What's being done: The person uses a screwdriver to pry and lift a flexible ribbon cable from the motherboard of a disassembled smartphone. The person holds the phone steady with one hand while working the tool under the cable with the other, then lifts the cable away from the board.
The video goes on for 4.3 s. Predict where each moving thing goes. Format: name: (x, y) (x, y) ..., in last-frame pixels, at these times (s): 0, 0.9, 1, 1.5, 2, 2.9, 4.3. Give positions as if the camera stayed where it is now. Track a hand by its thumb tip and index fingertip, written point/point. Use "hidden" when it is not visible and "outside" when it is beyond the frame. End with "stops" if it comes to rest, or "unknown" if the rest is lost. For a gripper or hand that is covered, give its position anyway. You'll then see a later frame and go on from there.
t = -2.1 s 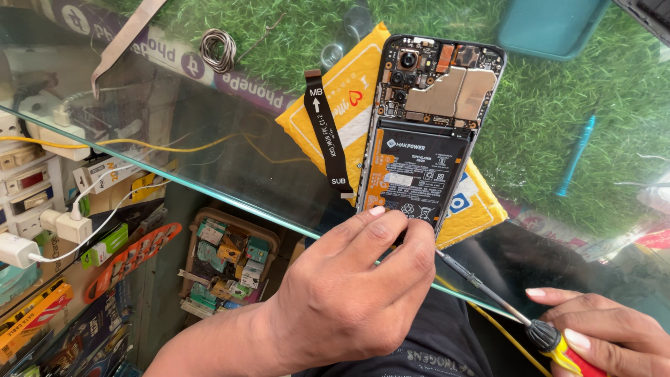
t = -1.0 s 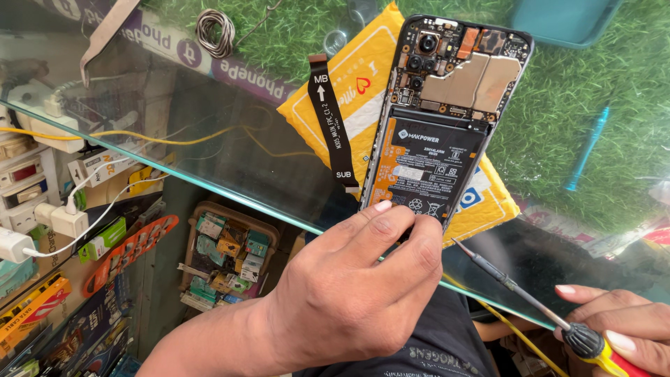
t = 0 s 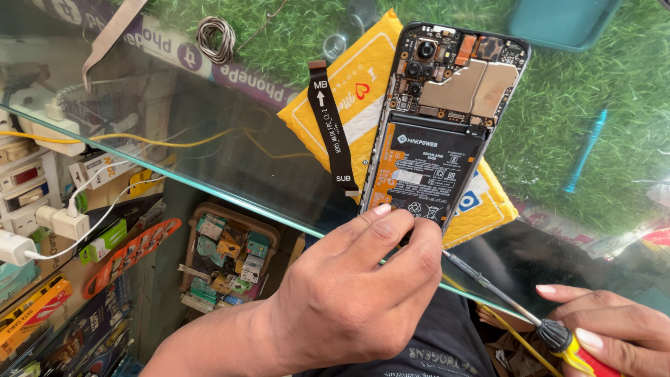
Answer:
yellow and red handled soldering iron: (553, 334) (652, 329) (645, 326) (642, 325) (656, 320) (634, 302) (567, 345)
right hand: (589, 336)/(558, 326) (625, 345)/(618, 323) (621, 341)/(617, 315) (619, 340)/(618, 308) (659, 350)/(628, 315) (645, 325)/(647, 317) (597, 353)/(587, 340)

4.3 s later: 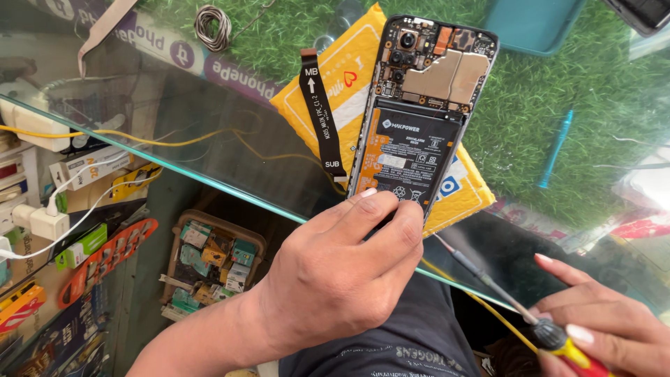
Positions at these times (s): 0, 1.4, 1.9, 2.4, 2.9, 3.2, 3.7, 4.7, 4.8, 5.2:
yellow and red handled soldering iron: (546, 333) (520, 322) (519, 346) (517, 339) (517, 338) (518, 338) (520, 337) (604, 343) (620, 339) (599, 307)
right hand: (574, 340)/(565, 327) (555, 331)/(539, 316) (549, 345)/(552, 340) (551, 344)/(546, 340) (550, 339)/(552, 341) (553, 340)/(552, 340) (557, 337)/(554, 336) (605, 324)/(597, 336) (611, 330)/(603, 328) (608, 326)/(583, 306)

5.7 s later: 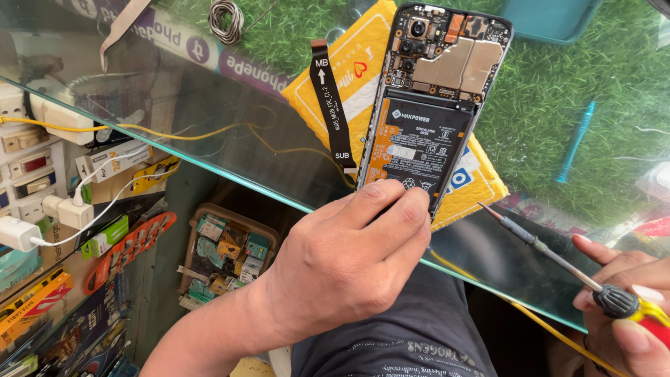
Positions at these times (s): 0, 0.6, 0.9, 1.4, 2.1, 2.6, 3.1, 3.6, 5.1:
yellow and red handled soldering iron: (615, 301) (614, 301) (619, 301) (616, 302) (620, 300) (611, 303) (636, 308) outside hidden
left hand: (411, 243)/(419, 221) (395, 252)/(407, 216) (395, 238)/(401, 212) (374, 232)/(399, 210) (370, 231)/(389, 218) (373, 232)/(389, 218) (371, 239)/(382, 222) (395, 284)/(393, 292) (275, 254)/(262, 253)
right hand: (637, 334)/(632, 292) (638, 333)/(630, 294) (638, 330)/(622, 296) (632, 331)/(627, 292) (637, 331)/(621, 294) (632, 327)/(629, 284) (641, 336)/outside outside unknown

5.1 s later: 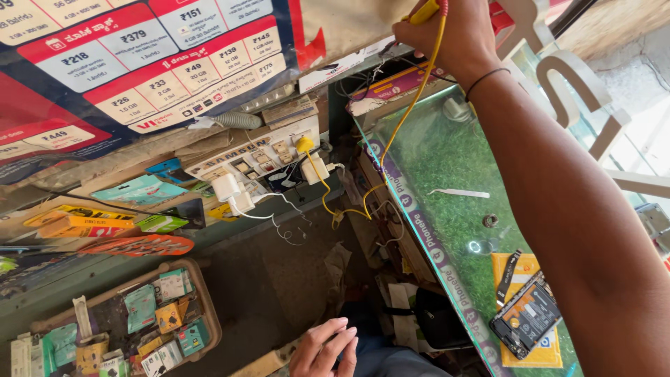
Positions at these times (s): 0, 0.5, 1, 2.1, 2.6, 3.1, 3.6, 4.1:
opened smartphone with exposed battery: (529, 313) (529, 313) (529, 313) (519, 300) (548, 372) (467, 372) (429, 345) (462, 353)
black flexible ribbon cable: (507, 278) (507, 278) (507, 278) (507, 278) (507, 278) (507, 278) (502, 272) (537, 355)
left hand: (353, 339)/(351, 330) (354, 334)/(351, 323) (422, 348)/(423, 326) (493, 348)/(492, 296) (509, 331)/(532, 312) (418, 318)/(500, 359) (380, 303)/(456, 325) (414, 311)/(484, 329)

